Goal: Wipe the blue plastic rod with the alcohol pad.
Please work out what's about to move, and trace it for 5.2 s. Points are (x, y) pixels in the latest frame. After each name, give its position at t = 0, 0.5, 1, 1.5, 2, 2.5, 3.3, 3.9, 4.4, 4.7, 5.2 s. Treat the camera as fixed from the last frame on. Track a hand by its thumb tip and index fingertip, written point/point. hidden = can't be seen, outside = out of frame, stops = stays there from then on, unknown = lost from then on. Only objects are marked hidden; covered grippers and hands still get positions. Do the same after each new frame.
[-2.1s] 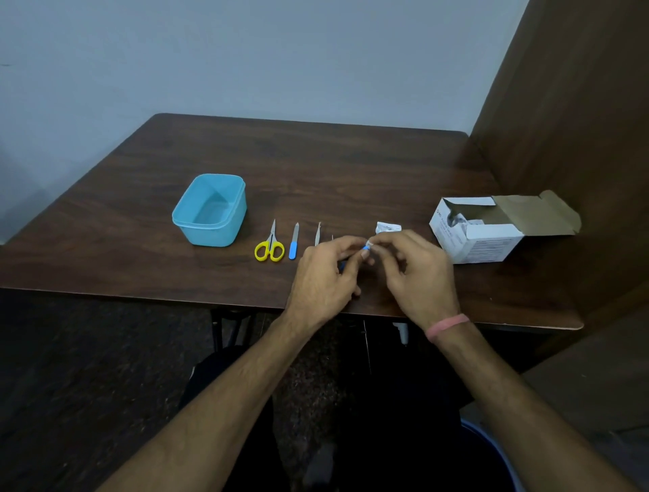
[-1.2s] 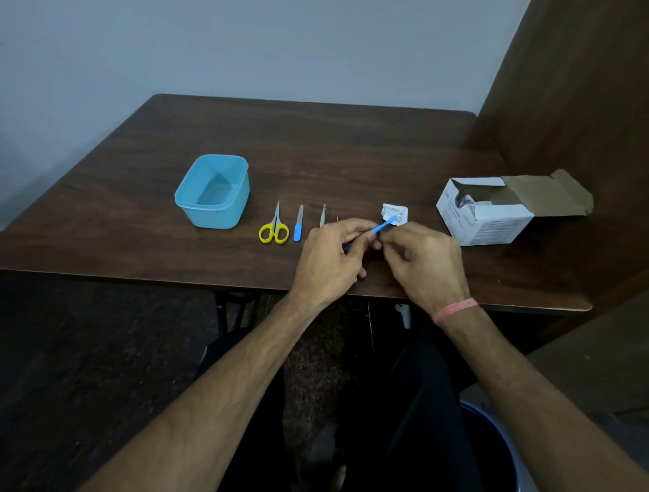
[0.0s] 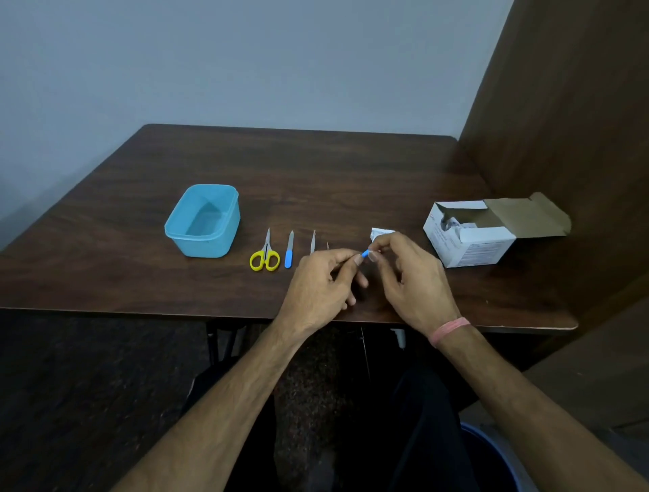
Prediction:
small white alcohol pad: (371, 255) (376, 261) (377, 260) (374, 258) (382, 254) (400, 239) (404, 238) (393, 242) (383, 249) (374, 252) (368, 254)
left hand: (353, 256)/(368, 262) (358, 262)/(372, 263) (359, 267)/(369, 258) (359, 266)/(364, 255) (355, 264)/(361, 251) (354, 262)/(357, 250) (356, 262)/(357, 250) (357, 263)/(360, 253) stops
right hand: (377, 255)/(377, 253) (384, 258)/(382, 258) (381, 257)/(378, 255) (378, 258)/(375, 256) (384, 252)/(384, 252) (402, 237)/(404, 239) (410, 234)/(409, 234) (395, 241)/(394, 241) (386, 247)/(387, 247) (378, 252)/(376, 249) (375, 256)/(368, 249)

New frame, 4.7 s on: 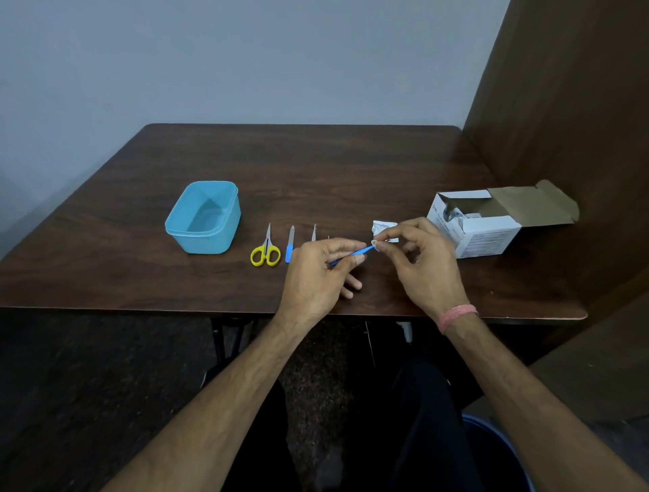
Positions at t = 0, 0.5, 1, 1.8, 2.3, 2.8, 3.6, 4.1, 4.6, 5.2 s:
blue plastic rod: (357, 254) (356, 254) (361, 253) (370, 251) (368, 250) stops
small white alcohol pad: (375, 244) (370, 247) (381, 242) (381, 240) (375, 242) (385, 233) (377, 237) (384, 234) (393, 235) (378, 237)
left hand: (357, 257)/(361, 246) (356, 257)/(363, 248) (355, 256)/(360, 248) (356, 254)/(371, 258) (355, 250)/(369, 258) (355, 248)/(369, 256) (353, 248)/(365, 257) stops
right hand: (380, 245)/(378, 242) (376, 249)/(370, 242) (386, 247)/(384, 239) (396, 241)/(388, 234) (392, 240)/(382, 236) (397, 233)/(391, 233) (391, 240)/(385, 237) (393, 237)/(390, 237) (401, 235)/(398, 235) (392, 242)/(385, 236)

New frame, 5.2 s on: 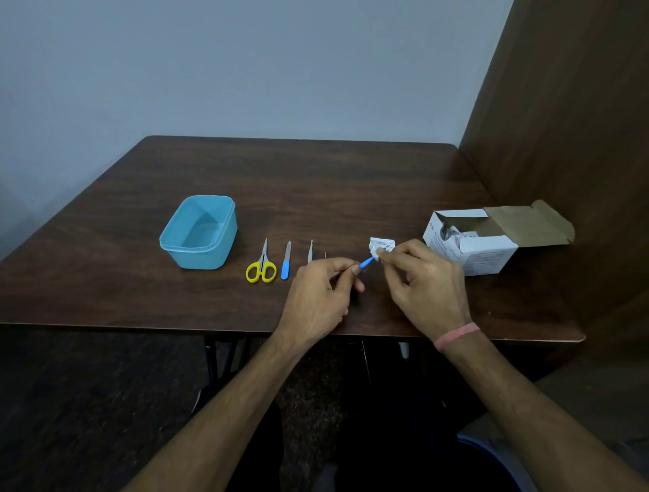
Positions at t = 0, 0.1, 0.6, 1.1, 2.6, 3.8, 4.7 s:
small white alcohol pad: (375, 255) (375, 254) (370, 264) (375, 260) (382, 252) (365, 265) (369, 266)
left hand: (351, 265)/(363, 278) (352, 264)/(362, 279) (353, 268)/(365, 283) (351, 267)/(363, 279) (346, 260)/(358, 266) (350, 263)/(362, 269) (352, 273)/(364, 267)
right hand: (390, 260)/(382, 253) (391, 258)/(385, 253) (378, 265)/(369, 253) (389, 260)/(381, 253) (389, 251)/(385, 249) (379, 264)/(367, 253) (379, 265)/(367, 243)

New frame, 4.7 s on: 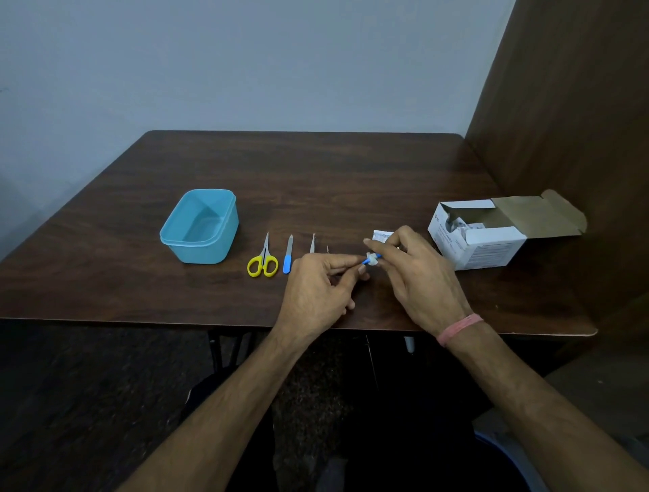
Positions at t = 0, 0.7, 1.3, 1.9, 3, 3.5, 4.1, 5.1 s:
blue plastic rod: (366, 263) (366, 263) (370, 261) (367, 266) (373, 252) (367, 258) (370, 248) (375, 254)
small white alcohol pad: (372, 259) (368, 265) (372, 256) (370, 264) (391, 231) (393, 232) (376, 233) (391, 232)
left hand: (355, 267)/(367, 260) (354, 265)/(366, 263) (360, 266)/(364, 262) (359, 267)/(363, 264) (359, 258)/(365, 263) (351, 253)/(364, 270) (358, 256)/(368, 273) (365, 258)/(372, 277)
right hand: (383, 258)/(370, 236) (381, 258)/(375, 256) (383, 258)/(375, 237) (378, 263)/(370, 255) (389, 239)/(385, 235) (390, 241)/(384, 238) (389, 238)/(377, 237) (389, 243)/(383, 236)

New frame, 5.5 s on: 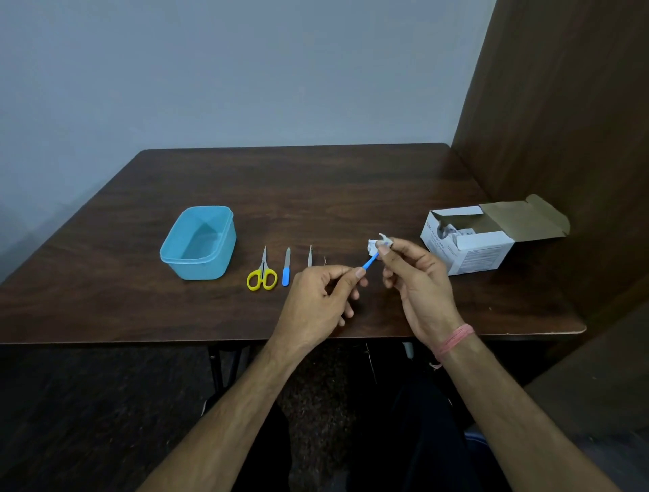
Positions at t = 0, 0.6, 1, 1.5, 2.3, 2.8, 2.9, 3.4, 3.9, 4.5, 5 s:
blue plastic rod: (368, 264) (367, 264) (362, 265) (366, 265) (381, 251) (378, 247) (373, 246) (354, 254) (325, 250) (317, 248) (314, 250)
small white alcohol pad: (385, 240) (386, 244) (370, 254) (376, 251) (392, 238) (369, 256) (364, 255) (353, 271) (341, 287) (343, 277) (346, 274)
left hand: (357, 268)/(365, 286) (357, 270)/(364, 286) (355, 268)/(362, 284) (356, 269)/(363, 286) (360, 273)/(362, 277) (353, 272)/(364, 283) (355, 270)/(366, 281) (353, 263)/(356, 264) (323, 250)/(333, 250) (317, 246)/(327, 244) (315, 248)/(318, 245)
right hand: (381, 252)/(378, 246) (385, 252)/(378, 248) (373, 255)/(366, 259) (379, 251)/(375, 256) (388, 246)/(383, 249) (371, 258)/(365, 264) (363, 264)/(360, 270) (355, 282)/(348, 292) (342, 292)/(341, 298) (345, 282)/(344, 287) (358, 271)/(349, 279)

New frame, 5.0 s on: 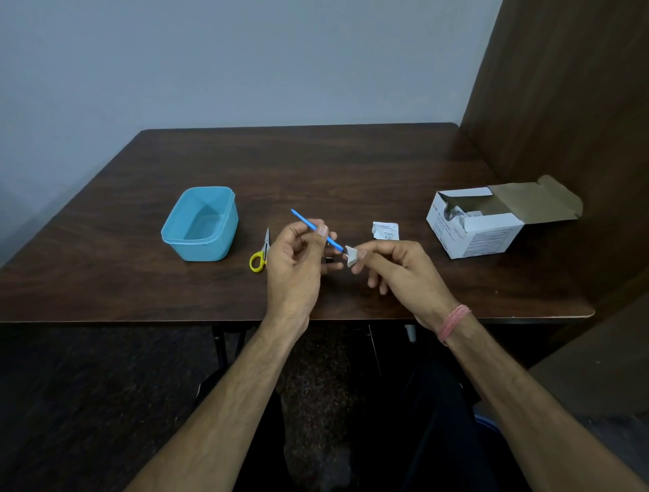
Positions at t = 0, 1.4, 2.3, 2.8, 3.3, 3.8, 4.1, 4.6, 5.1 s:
blue plastic rod: (318, 231) (321, 232) (326, 235) (332, 238) (337, 239) (336, 238) (335, 234) (353, 244) (362, 246)
small white alcohol pad: (351, 256) (355, 256) (361, 252) (369, 245) (374, 243) (375, 238) (381, 235) (373, 230) (401, 217)
left hand: (319, 229)/(322, 226) (322, 229)/(324, 232) (331, 235)/(329, 235) (336, 238)/(336, 237) (342, 242)/(342, 239) (340, 240)/(340, 236) (339, 237)/(339, 230) (350, 250)/(348, 242) (357, 255)/(355, 244)
right hand: (363, 253)/(353, 261) (361, 254)/(348, 257) (358, 260)/(360, 248) (365, 251)/(367, 243) (369, 247)/(370, 243) (373, 242)/(371, 239) (378, 241)/(378, 238) (377, 242)/(376, 238) (401, 224)/(399, 222)

